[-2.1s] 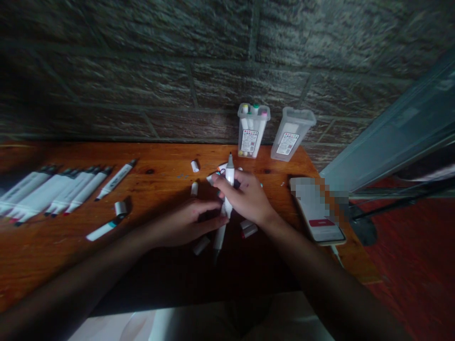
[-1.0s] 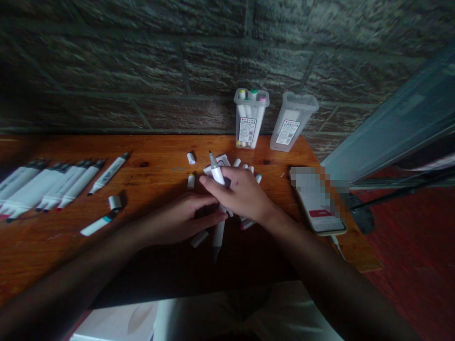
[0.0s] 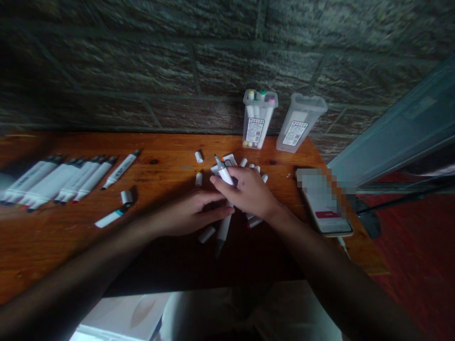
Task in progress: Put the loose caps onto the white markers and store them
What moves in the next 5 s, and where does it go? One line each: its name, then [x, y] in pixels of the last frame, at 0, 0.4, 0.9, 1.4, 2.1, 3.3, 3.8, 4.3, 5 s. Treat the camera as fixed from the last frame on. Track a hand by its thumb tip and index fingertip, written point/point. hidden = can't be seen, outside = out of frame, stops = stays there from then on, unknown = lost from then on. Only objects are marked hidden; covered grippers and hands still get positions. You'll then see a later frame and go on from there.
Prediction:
white dual-tip marker: [226, 178] [227, 176] [225, 179] [225, 181] [227, 182] [239, 175] [243, 172] stops
white dual-tip marker: [225, 226] [225, 223] [223, 224] [223, 225] [224, 226] [216, 201] [217, 197] [206, 191] [206, 188]
left hand: [230, 211]/[238, 210] [230, 210]/[240, 206] [230, 210]/[239, 206] [231, 209]/[239, 206] [232, 212]/[238, 209] [226, 192]/[232, 193] [226, 190]/[231, 191] [215, 176]/[224, 184] [211, 171]/[221, 177]
right hand: [212, 179]/[225, 192] [214, 178]/[226, 191] [215, 179]/[225, 191] [213, 182]/[225, 193] [214, 183]/[222, 191] [224, 159]/[228, 175] [228, 156]/[231, 173] [241, 149]/[239, 169] [241, 149]/[237, 167]

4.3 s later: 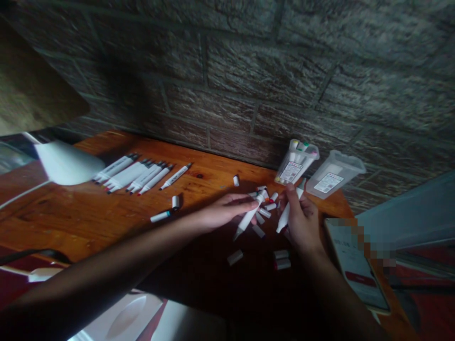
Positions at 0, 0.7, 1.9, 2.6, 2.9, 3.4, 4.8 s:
white dual-tip marker: [290, 207] [288, 207] [281, 209] [280, 211] [277, 210] [271, 214] [282, 212]
white dual-tip marker: [250, 214] [249, 210] [247, 209] [247, 212] [252, 223] [251, 231] [257, 225]
left hand: [262, 203]/[265, 211] [259, 198]/[262, 204] [258, 197]/[259, 205] [261, 199]/[261, 207] [266, 216]/[268, 216] [265, 226]/[269, 228] [263, 221]/[268, 221]
right hand: [290, 187]/[280, 201] [289, 186]/[278, 199] [275, 191]/[268, 204] [273, 193]/[265, 203] [269, 196]/[265, 207] [260, 203]/[259, 216] [275, 195]/[267, 205]

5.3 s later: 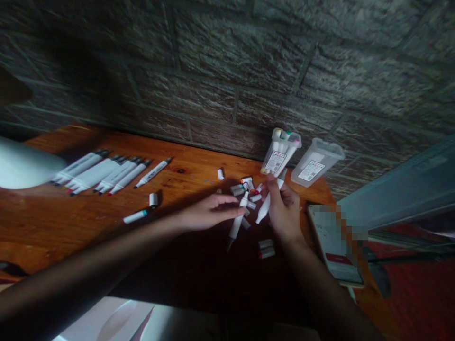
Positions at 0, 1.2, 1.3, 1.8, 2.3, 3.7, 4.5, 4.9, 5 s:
white dual-tip marker: [270, 197] [255, 215] [256, 207] [254, 207] [249, 212] [259, 218] stops
white dual-tip marker: [239, 219] [237, 207] [238, 204] [239, 209] [239, 211] [218, 182] [216, 181] [215, 180] [215, 177]
left hand: [246, 214]/[251, 213] [241, 196]/[245, 202] [242, 198]/[247, 204] [244, 204]/[252, 206] [244, 205]/[251, 210] [224, 169]/[222, 181] [222, 167]/[220, 181] stops
right hand: [269, 177]/[262, 194] [251, 187]/[242, 192] [252, 187]/[244, 187] [251, 189]/[245, 185] [247, 193]/[244, 192] [259, 195]/[272, 205] [267, 183]/[275, 197] [263, 186]/[265, 195] [261, 187]/[263, 195]

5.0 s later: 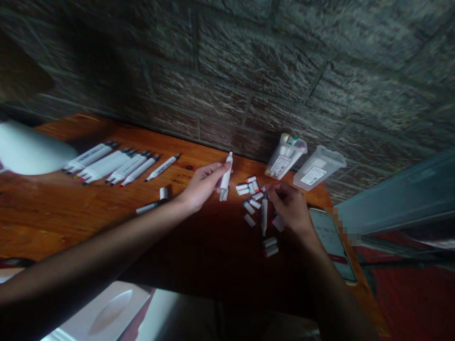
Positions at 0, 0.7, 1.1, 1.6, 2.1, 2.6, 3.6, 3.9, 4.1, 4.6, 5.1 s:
white dual-tip marker: [226, 176] [226, 176] [234, 193] [238, 201] [238, 203] [244, 206] [243, 206] [242, 209] [244, 207] [255, 200] [256, 201]
left hand: [233, 166]/[228, 180] [233, 165]/[230, 173] [245, 186]/[238, 195] [249, 198]/[244, 204] [251, 200]/[245, 204] [252, 212]/[249, 213] [253, 206]/[251, 209] [252, 206]/[249, 213] [251, 205]/[248, 213] [254, 208]/[249, 216] [253, 212]/[248, 220]
right hand: [267, 188]/[267, 196] [266, 188]/[265, 197] [267, 187]/[267, 195] [267, 187]/[266, 195] [265, 188]/[264, 196] [249, 204]/[250, 209] [258, 188]/[254, 200] [255, 190]/[253, 201] [258, 189]/[256, 201] [263, 186]/[260, 195] [259, 188]/[257, 198]

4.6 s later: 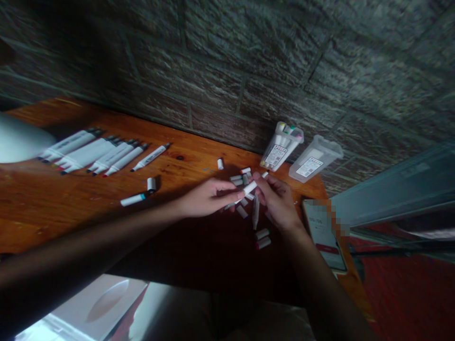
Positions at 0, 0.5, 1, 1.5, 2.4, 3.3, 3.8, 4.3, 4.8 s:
white dual-tip marker: [247, 190] [248, 192] [245, 211] [251, 204] [261, 205] [259, 193] [256, 198] [256, 198] [253, 200]
left hand: [245, 199]/[241, 207] [244, 203]/[240, 211] [238, 231]/[248, 225] [247, 209]/[253, 214] [244, 188]/[234, 207] [244, 190]/[239, 202] [249, 207]/[245, 216] [249, 210]/[240, 220] [249, 215]/[242, 223]
right hand: [255, 176]/[252, 186] [251, 178]/[250, 188] [233, 201]/[239, 213] [255, 177]/[249, 188] [265, 176]/[268, 196] [266, 174]/[269, 194] [260, 178]/[261, 200] [258, 178]/[260, 201] [252, 181]/[256, 203]

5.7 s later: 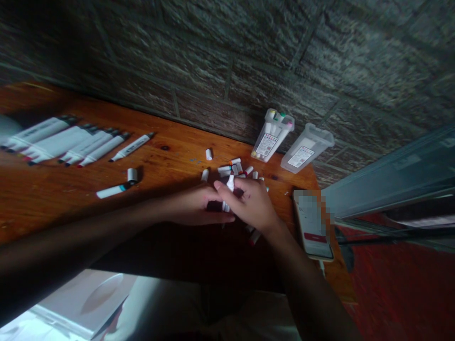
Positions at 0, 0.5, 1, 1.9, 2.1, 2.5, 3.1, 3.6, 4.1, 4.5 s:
white dual-tip marker: [227, 197] [227, 203] [225, 215] [226, 213] [226, 213] [224, 212] [231, 200] [238, 195] [235, 191] [239, 191]
left hand: [232, 219]/[242, 211] [231, 223]/[239, 218] [228, 231]/[228, 234] [227, 228]/[233, 225] [226, 228]/[233, 222] [222, 226]/[227, 219] [229, 215]/[236, 211] [236, 210]/[238, 213] [235, 211]/[229, 220] [234, 209]/[225, 217]
right hand: [218, 185]/[235, 202] [218, 188]/[232, 206] [213, 202]/[224, 212] [214, 198]/[230, 211] [214, 197]/[229, 212] [212, 197]/[224, 210] [219, 189]/[228, 199] [232, 173]/[233, 189] [227, 174]/[231, 191] [235, 169]/[235, 190]

